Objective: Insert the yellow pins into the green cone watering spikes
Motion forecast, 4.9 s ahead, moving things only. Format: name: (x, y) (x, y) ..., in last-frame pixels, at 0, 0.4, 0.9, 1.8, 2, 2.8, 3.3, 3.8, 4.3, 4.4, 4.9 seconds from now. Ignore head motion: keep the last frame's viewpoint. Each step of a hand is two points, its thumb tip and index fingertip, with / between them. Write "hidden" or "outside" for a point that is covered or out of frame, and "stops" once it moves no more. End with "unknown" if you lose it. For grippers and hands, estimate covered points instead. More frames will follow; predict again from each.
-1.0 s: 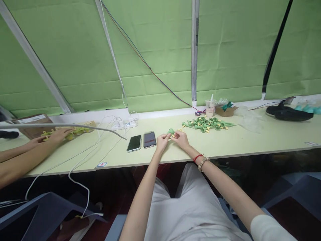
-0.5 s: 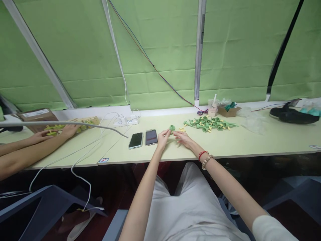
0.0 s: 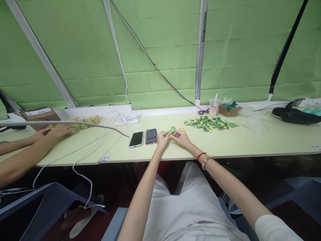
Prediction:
right hand: (171, 136)/(174, 137) (171, 132)/(172, 138) (174, 136)/(178, 137) (173, 133)/(171, 135) (172, 135)/(172, 135) (173, 136)/(174, 137) (171, 131)/(173, 137) (173, 130)/(174, 134) (172, 133)/(173, 133) stops

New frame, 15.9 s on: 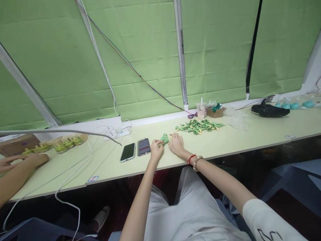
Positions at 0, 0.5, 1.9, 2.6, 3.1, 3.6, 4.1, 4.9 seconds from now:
green cone watering spike: hidden hidden (176, 132) (163, 140) (164, 149) (166, 149) (162, 144) (163, 144)
left hand: (161, 144)/(164, 143) (161, 145)/(165, 144) (161, 145)/(165, 144) (157, 138)/(161, 140) (161, 138)/(163, 143) (168, 140)/(167, 141) (166, 138)/(167, 143) (165, 138)/(166, 142)

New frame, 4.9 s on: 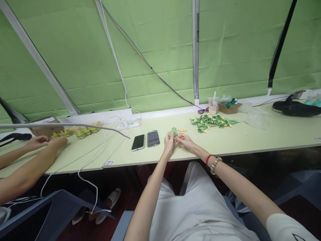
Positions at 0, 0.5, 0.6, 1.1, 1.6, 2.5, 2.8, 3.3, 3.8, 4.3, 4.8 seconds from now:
green cone watering spike: (173, 137) (174, 137) (174, 137) (173, 138) (174, 138) (173, 143) stops
right hand: (175, 137)/(179, 139) (176, 135)/(177, 139) (176, 136)/(178, 140) (174, 138)/(178, 141) (175, 138)/(176, 139) (175, 137)/(174, 136) stops

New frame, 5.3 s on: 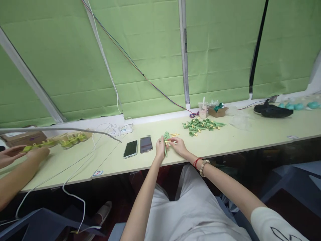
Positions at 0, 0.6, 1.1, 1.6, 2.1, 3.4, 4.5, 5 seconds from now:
green cone watering spike: (166, 147) (164, 142) (164, 146) (167, 142) (166, 141) (165, 137) stops
small yellow pin: (169, 143) (175, 137) (174, 137) hidden hidden hidden hidden hidden
left hand: (164, 135)/(166, 140) (159, 135)/(166, 138) (158, 135)/(165, 138) (165, 135)/(169, 140) (163, 135)/(168, 140) (171, 137)/(170, 143) stops
right hand: (169, 142)/(167, 140) (176, 137)/(175, 137) (173, 137)/(171, 138) (167, 144)/(169, 145) (166, 144)/(168, 145) (174, 134)/(173, 142) (170, 137)/(171, 140) (172, 138)/(174, 139)

